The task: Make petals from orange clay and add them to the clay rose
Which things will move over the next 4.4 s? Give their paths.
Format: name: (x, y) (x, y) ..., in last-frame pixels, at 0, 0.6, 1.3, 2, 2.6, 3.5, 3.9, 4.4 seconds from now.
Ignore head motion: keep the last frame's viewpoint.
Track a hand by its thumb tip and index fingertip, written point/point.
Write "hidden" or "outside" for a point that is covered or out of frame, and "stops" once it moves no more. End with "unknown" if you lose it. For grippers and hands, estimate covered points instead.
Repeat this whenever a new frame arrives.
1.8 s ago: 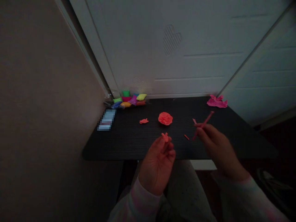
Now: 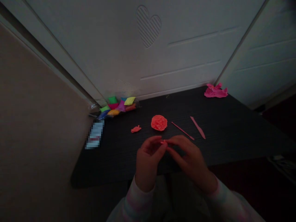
small orange clay petal: (163, 142) (162, 122) (161, 123) (155, 122) (152, 120) (154, 123) stops
left hand: (166, 145)/(161, 138) (163, 123)/(163, 122) (161, 125)/(161, 121) (156, 124)/(155, 120) (153, 122)/(151, 118) (155, 125)/(154, 121) stops
right hand: (168, 147)/(165, 143) (170, 153)/(165, 146) (171, 154)/(166, 149) (161, 141)/(158, 138) (162, 139)/(161, 130) (162, 139)/(161, 132) (162, 139)/(161, 132) (164, 136)/(161, 129)

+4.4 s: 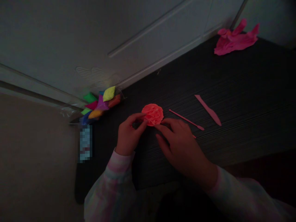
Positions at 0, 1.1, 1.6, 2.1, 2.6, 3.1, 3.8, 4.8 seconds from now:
left hand: (147, 121)/(146, 115) (148, 122)/(148, 115) (148, 122)/(148, 115) (149, 121)/(147, 111) (143, 118)/(140, 109) (145, 119)/(141, 111) stops
right hand: (159, 136)/(155, 126) (159, 125)/(158, 124) (157, 118)/(157, 119) (156, 118)/(156, 118) (158, 119)/(154, 118) (154, 120)/(152, 121) (154, 121)/(149, 120) (158, 121)/(153, 120)

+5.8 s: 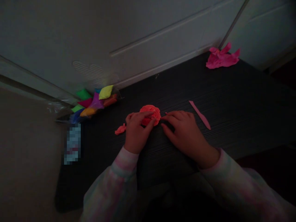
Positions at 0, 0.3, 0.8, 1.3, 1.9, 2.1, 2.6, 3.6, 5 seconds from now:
short orange clay roll: hidden hidden hidden hidden (185, 138) (185, 138) (184, 140) (157, 144) (156, 149)
left hand: (153, 120)/(153, 114) (153, 120)/(153, 114) (152, 120)/(153, 113) (149, 119)/(149, 117) (131, 121)/(129, 116) (125, 131)/(121, 122) (124, 130)/(127, 128) (156, 149)/(159, 144) (141, 142)/(146, 141)
right hand: (163, 125)/(161, 119) (163, 125)/(159, 120) (163, 125)/(159, 121) (163, 125)/(159, 120) (190, 122)/(184, 116) (208, 140)/(201, 133) (192, 143)/(188, 137) (164, 144)/(160, 140) (163, 157)/(156, 148)

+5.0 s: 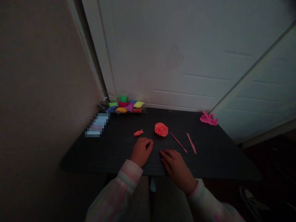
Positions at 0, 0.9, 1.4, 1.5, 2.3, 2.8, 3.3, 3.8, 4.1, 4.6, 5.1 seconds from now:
right hand: (163, 160)/(158, 153) (160, 165)/(158, 151) (162, 165)/(159, 151) (162, 166)/(159, 152) (163, 167)/(160, 152) (163, 165)/(161, 151) (163, 171)/(159, 154) (163, 159)/(161, 150) (164, 148)/(162, 150) (161, 157)/(161, 145) (162, 157)/(163, 145)

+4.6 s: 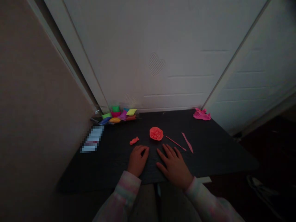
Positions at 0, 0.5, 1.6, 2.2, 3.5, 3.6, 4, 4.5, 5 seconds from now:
right hand: (161, 163)/(160, 150) (162, 162)/(162, 150) (164, 163)/(162, 150) (165, 162)/(163, 150) (165, 161)/(164, 148) (164, 162)/(162, 150) (165, 162)/(164, 149) (165, 162)/(163, 149) (167, 159)/(166, 148)

